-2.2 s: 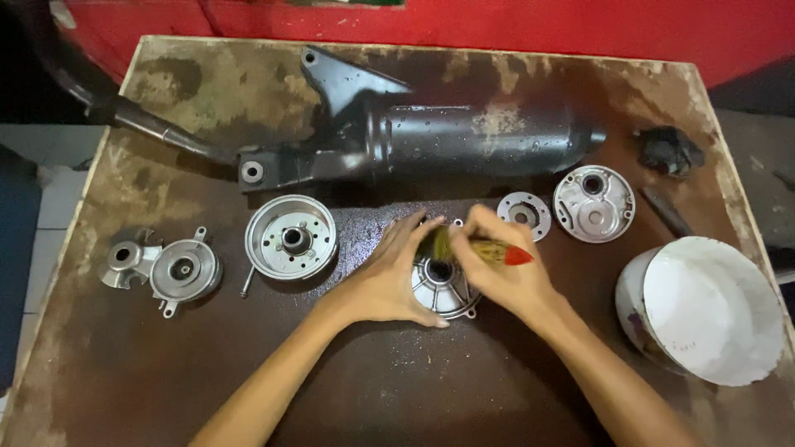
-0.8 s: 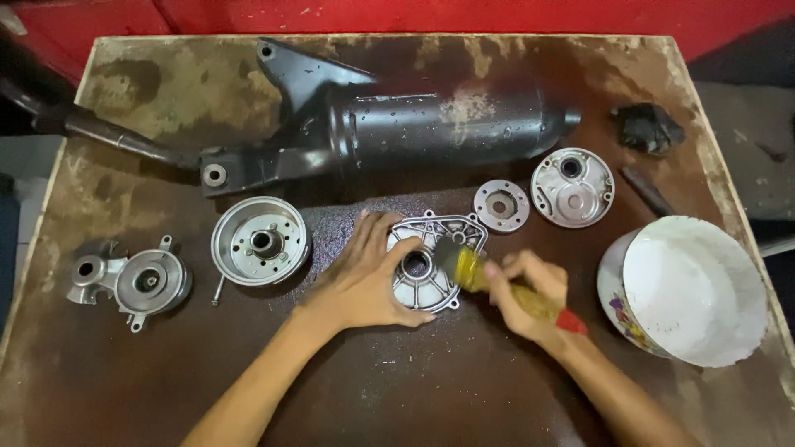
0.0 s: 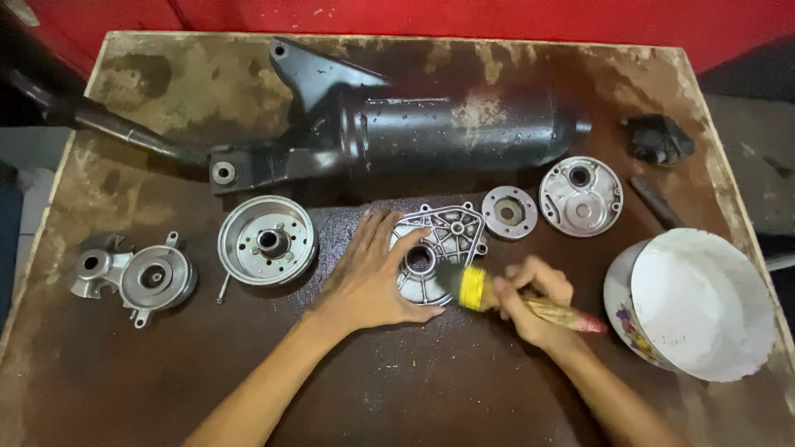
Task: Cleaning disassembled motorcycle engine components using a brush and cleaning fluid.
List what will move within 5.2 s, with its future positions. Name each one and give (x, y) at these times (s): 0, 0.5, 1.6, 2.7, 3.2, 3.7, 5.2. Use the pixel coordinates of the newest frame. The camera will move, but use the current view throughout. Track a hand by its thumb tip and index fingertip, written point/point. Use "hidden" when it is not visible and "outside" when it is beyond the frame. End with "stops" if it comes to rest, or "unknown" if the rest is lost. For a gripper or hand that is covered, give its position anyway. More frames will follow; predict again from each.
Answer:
yellow paintbrush with red tip: (519, 303) (516, 299) (522, 286) (526, 266) (526, 262) (527, 269) (524, 283)
left hand: (434, 319)/(422, 225) (434, 318)/(418, 220) (439, 317)/(403, 211) stops
right hand: (508, 266)/(517, 282) (508, 267)/(512, 278) (499, 271)/(509, 286) (504, 234)/(516, 249) (495, 238)/(501, 253) (490, 258)/(497, 270) (507, 239)/(517, 249)

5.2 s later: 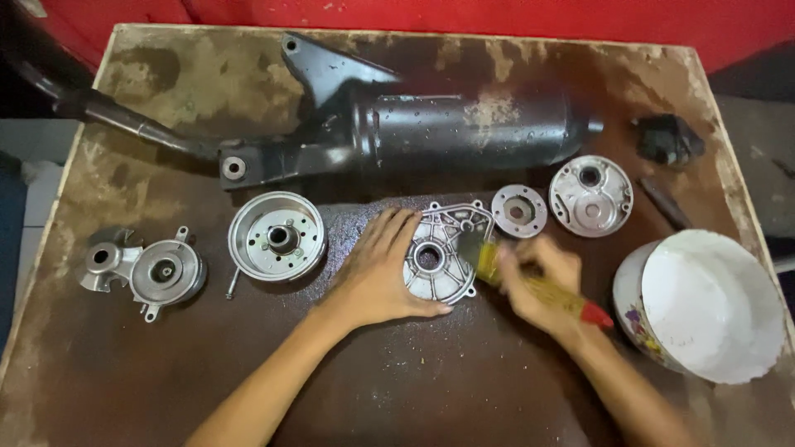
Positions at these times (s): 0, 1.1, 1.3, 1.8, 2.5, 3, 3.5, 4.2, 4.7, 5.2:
yellow paintbrush with red tip: (530, 282) (520, 282) (526, 262) (506, 252) (462, 255) (510, 253) (545, 258) (483, 299) (459, 253) (476, 232)
left hand: (445, 314)/(413, 212) (446, 315)/(416, 211) (444, 314)/(418, 212) (421, 323)/(424, 210) (428, 316)/(402, 199) (426, 317)/(400, 207) stops
right hand: (514, 237)/(523, 248) (497, 245)/(509, 254) (491, 252)/(500, 259) (466, 245)/(478, 252) (438, 218)/(451, 231) (483, 224)/(493, 230) (512, 237)/(518, 250) (451, 282)/(466, 292) (436, 226)/(449, 235) (445, 215)/(459, 226)

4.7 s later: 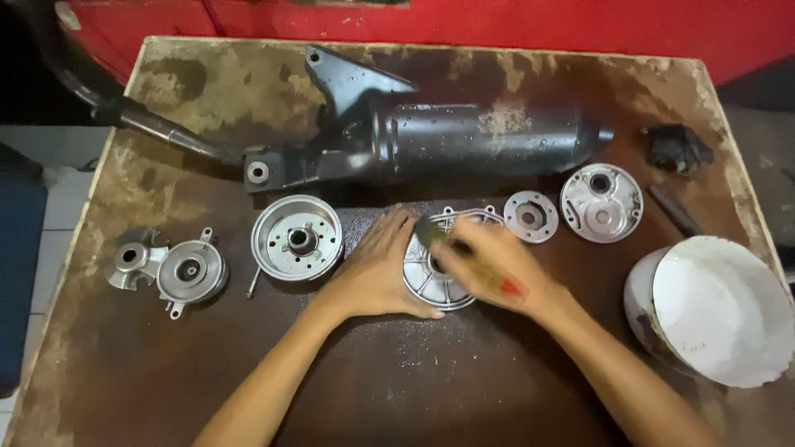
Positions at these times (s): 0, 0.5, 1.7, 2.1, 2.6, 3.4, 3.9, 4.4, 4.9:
yellow paintbrush with red tip: (468, 258) (485, 239) (547, 283) (760, 317) (761, 302) (537, 261) (525, 290) (521, 297) (527, 264)
right hand: (446, 232)/(458, 241) (455, 222)/(468, 232) (500, 280)/(511, 290) (694, 267)/(713, 278) (723, 252)/(746, 267) (510, 240)/(512, 250) (488, 278)/(497, 290) (479, 275)/(480, 276) (500, 241)/(506, 259)

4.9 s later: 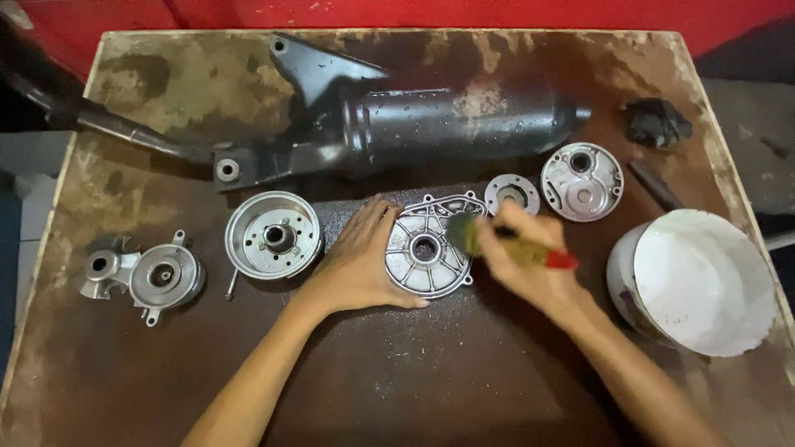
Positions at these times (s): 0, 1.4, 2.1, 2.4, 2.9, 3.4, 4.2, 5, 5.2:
yellow paintbrush with red tip: (509, 246) (450, 239) (517, 260) (535, 251) (508, 268) (500, 264) (480, 250) (523, 265) (541, 240)
left hand: (421, 311)/(389, 204) (420, 308)/(389, 201) (417, 307)/(388, 202) (417, 310)/(391, 205) (416, 308)/(388, 203) (415, 311)/(388, 204) (419, 306)/(399, 199) (451, 307)/(442, 208) (453, 299)/(450, 208)
right hand: (482, 225)/(489, 242) (422, 230)/(433, 239) (479, 249)/(484, 261) (501, 230)/(502, 241) (476, 256)/(488, 261) (472, 248)/(475, 258) (452, 232)/(459, 236) (493, 242)/(506, 252) (524, 212)/(534, 224)

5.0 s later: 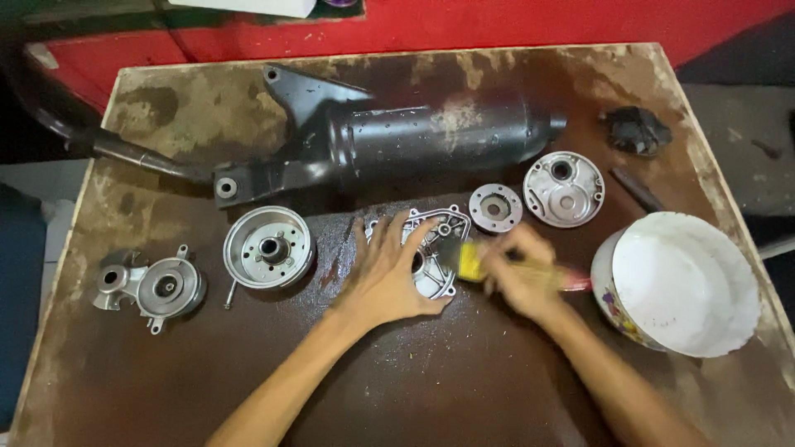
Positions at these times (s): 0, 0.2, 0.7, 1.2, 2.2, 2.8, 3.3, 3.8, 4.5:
yellow paintbrush with red tip: (512, 269) (527, 244) (544, 252) (482, 245) (488, 311) (521, 294) (538, 301) (553, 282) (389, 236)
silver ribbed crankcase cover: (420, 256) (415, 256) (433, 241) (413, 236) (410, 244) (432, 256) (444, 254) (491, 253) (497, 254)
left hand: (442, 312)/(429, 216) (444, 305)/(436, 216) (445, 285)/(422, 193) (364, 208)/(421, 207) (366, 218)/(429, 217) (401, 235)/(408, 213) (407, 242)/(407, 226) (471, 259)/(440, 231) (275, 243)/(239, 216)
right hand: (482, 248)/(494, 257) (508, 217)/(520, 229) (543, 218)/(557, 217) (441, 225)/(451, 228) (452, 302)/(467, 300) (493, 275)/(507, 272) (499, 283)/(514, 280) (515, 260)/(528, 256) (349, 219)/(364, 214)

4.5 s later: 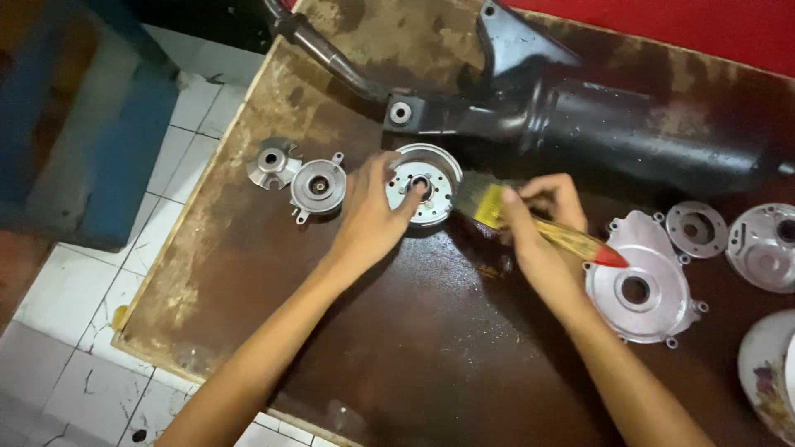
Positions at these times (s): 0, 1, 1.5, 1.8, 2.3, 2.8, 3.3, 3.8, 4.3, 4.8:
yellow paintbrush with red tip: (540, 227) outside outside outside (655, 320) (647, 318) (645, 307) stops
round metal flywheel rotor: (421, 186) (465, 228) (522, 265) (518, 261) (524, 262) (531, 264) (525, 255) (534, 259) (531, 259) (524, 259)
left hand: (419, 191)/(394, 153) (481, 238)/(449, 222) (536, 223)/(503, 221) (525, 217)/(505, 226) (531, 232)/(514, 219) (530, 317)/(541, 230) (524, 309)/(529, 226) (535, 313)/(544, 231) (550, 317)/(521, 231) (519, 314)/(521, 235)
right hand: (505, 195)/(521, 195) outside outside outside (613, 284)/(626, 291) (611, 301)/(616, 303) (618, 283)/(629, 290) stops

